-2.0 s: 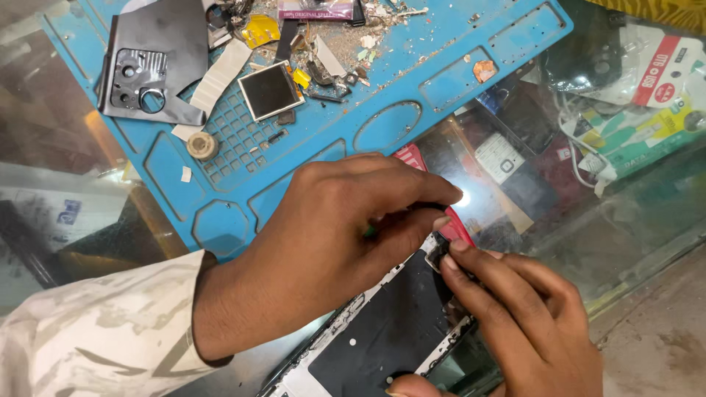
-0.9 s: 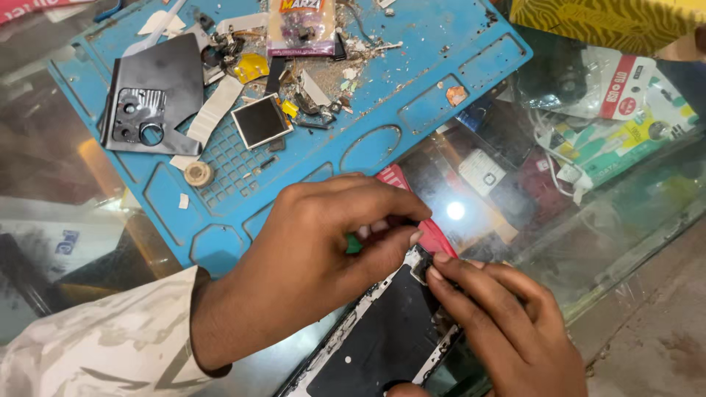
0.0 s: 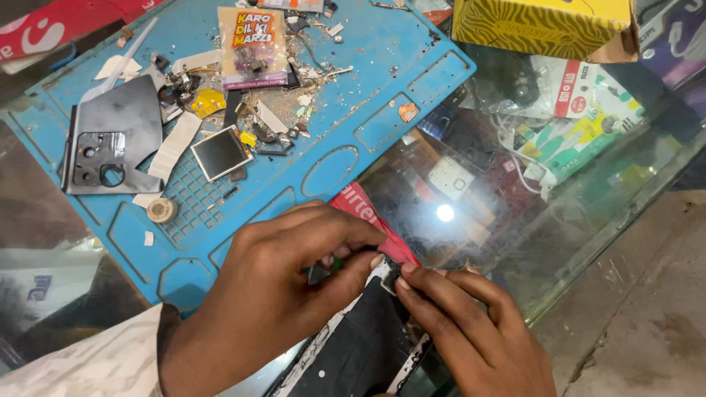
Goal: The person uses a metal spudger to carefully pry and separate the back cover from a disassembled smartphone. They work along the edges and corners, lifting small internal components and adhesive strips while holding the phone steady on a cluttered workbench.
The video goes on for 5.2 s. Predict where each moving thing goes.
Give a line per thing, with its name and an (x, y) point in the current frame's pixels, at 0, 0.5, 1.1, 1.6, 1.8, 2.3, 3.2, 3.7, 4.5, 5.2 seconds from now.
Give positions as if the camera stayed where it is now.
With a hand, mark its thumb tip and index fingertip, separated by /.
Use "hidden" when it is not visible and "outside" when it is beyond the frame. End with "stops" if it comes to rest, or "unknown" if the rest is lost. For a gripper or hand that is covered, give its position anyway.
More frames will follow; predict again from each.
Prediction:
disassembled black smartphone: (345, 355) (342, 356) (351, 353) (369, 333) (369, 333) (369, 333) (369, 333) (369, 333) (369, 333) (376, 344)
metal tweezers (prying tool): hidden hidden hidden hidden hidden hidden hidden outside (395, 294) (272, 266)
left hand: (370, 264)/(374, 242) (369, 253)/(371, 233) (368, 250)/(371, 228) (348, 234)/(361, 203) (352, 226)/(363, 202) (350, 231)/(352, 203) (353, 224)/(356, 203) (350, 233)/(355, 210) (384, 320)/(398, 271) (330, 276)/(307, 258)
right hand: (422, 349)/(404, 283) (417, 354)/(408, 287) (381, 383)/(408, 287) outside/(695, 139) outside outside outside (681, 2)/(693, 1) (425, 368)/outside (398, 382)/(409, 276)

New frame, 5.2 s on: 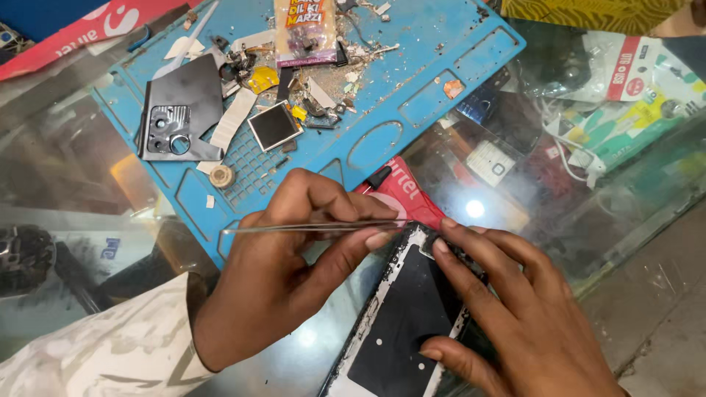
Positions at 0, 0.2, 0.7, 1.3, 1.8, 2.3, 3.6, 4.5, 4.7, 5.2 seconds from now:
disassembled black smartphone: (402, 325) (407, 330) (412, 330) (415, 339) stops
metal tweezers (prying tool): (314, 226) (301, 277) (296, 303) (289, 337) (302, 345) hidden hidden hidden hidden (325, 331)
left hand: (367, 239)/(346, 221) (366, 273)/(361, 244) (345, 320)/(367, 288) (355, 308)/(354, 279) (363, 303)/(363, 275) (354, 300)/(369, 268) (360, 305)/(363, 280) (360, 308)/(376, 271) (368, 314)/(379, 268) (378, 296)/(386, 261)
right hand: (425, 350)/(441, 249) (432, 332)/(439, 254) (400, 361)/(442, 254) (398, 358)/(435, 257) (400, 354)/(433, 258) (398, 351)/(431, 255) stops

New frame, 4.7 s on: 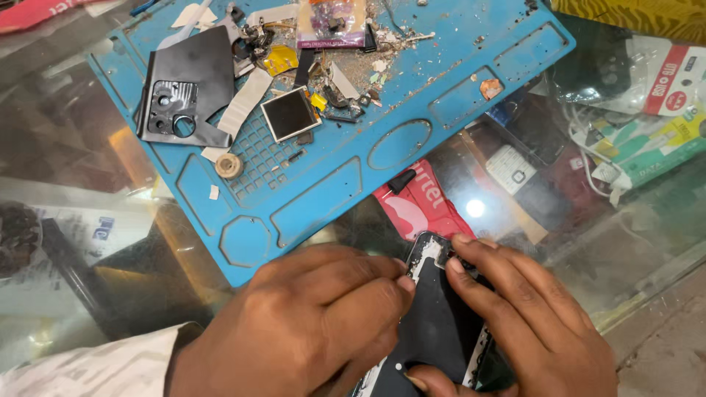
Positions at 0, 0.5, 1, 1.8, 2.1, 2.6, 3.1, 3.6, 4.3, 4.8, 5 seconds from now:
metal tweezers (prying tool): hidden (342, 349) (345, 352) (337, 343) (334, 340) (339, 334) (339, 314) (354, 324) (348, 327) (363, 344) (355, 332)
left hand: (391, 333)/(405, 283) (401, 312)/(412, 275) (404, 309)/(408, 278) (386, 310)/(410, 275) (394, 295)/(411, 266) (380, 296)/(408, 268) (403, 288)/(404, 264) (402, 285)/(392, 269) (408, 288)/(398, 272) (391, 297)/(414, 266) (414, 284)/(411, 262)

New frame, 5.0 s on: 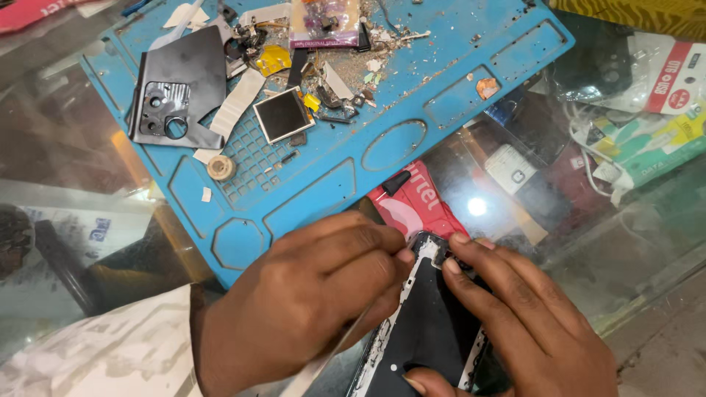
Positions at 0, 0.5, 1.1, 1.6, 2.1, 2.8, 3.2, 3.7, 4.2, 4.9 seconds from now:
metal tweezers (prying tool): (346, 333) (343, 331) (314, 314) (339, 335) (340, 348) (336, 330) (335, 350) (440, 386) (318, 336) (343, 334)
left hand: (406, 285)/(402, 262) (396, 294)/(394, 273) (398, 277)/(402, 251) (396, 301)/(385, 280) (394, 307)/(391, 275) (398, 298)/(380, 285) (398, 327)/(379, 319) outside (386, 309)/(369, 294) (398, 307)/(394, 279)
right hand: (411, 361)/(452, 267) (410, 358)/(453, 265) (410, 359)/(454, 268) (411, 361)/(452, 267) (407, 360)/(452, 266) (408, 363)/(451, 269) (416, 375)/(458, 266) (458, 352)/(466, 346) (534, 257)/(554, 262) (418, 374)/(471, 265)

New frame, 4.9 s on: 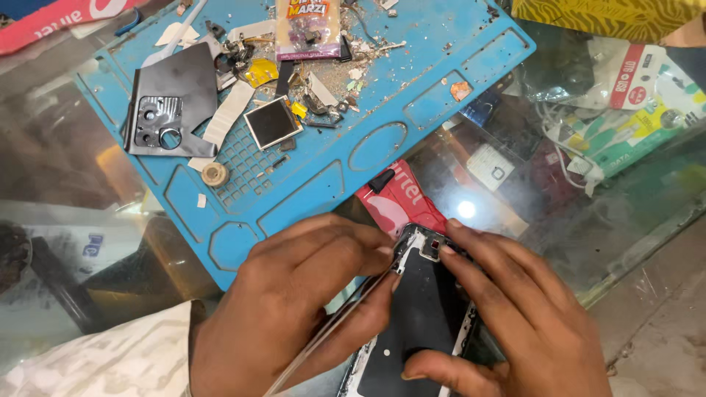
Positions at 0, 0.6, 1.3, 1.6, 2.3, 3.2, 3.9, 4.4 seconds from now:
disassembled black smartphone: (410, 329) (413, 345) (403, 347) stops
metal tweezers (prying tool): (333, 321) (365, 364) (376, 340) (378, 342) (375, 341) (374, 341) (359, 327) (371, 337)
left hand: (385, 294)/(379, 266) (410, 326)/(419, 300) (422, 311)/(418, 293) (413, 323)/(425, 291) (420, 331)/(427, 303) (415, 326)/(418, 300) (407, 310)/(410, 300) (417, 313)/(420, 300)
right hand: (409, 363)/(453, 254) (462, 343)/(452, 284) (429, 368)/(453, 313) (427, 372)/(454, 318) stops

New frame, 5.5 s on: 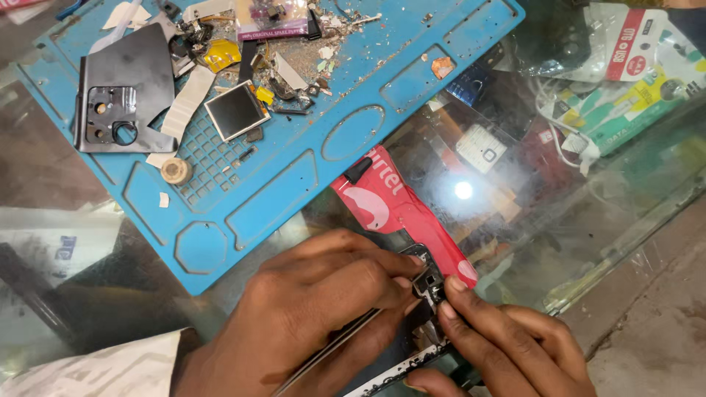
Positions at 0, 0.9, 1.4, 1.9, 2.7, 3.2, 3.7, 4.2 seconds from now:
disassembled black smartphone: (388, 346) (389, 347) (393, 350) (397, 349) (367, 316) stops
metal tweezers (prying tool): (342, 335) (353, 346) hidden hidden (332, 326) (360, 343) (337, 334) (330, 322)
left hand: (396, 321)/(392, 306) (406, 322)/(393, 307) (395, 344)/(403, 311) (393, 338)/(403, 304) (391, 304)/(380, 295) (404, 317)/(392, 294) (388, 312)/(381, 292) (392, 305)/(370, 290)
right hand: (415, 373)/(444, 310) (418, 372)/(445, 313) (419, 372)/(445, 310) (418, 373)/(446, 313) (414, 354)/(454, 273) stops

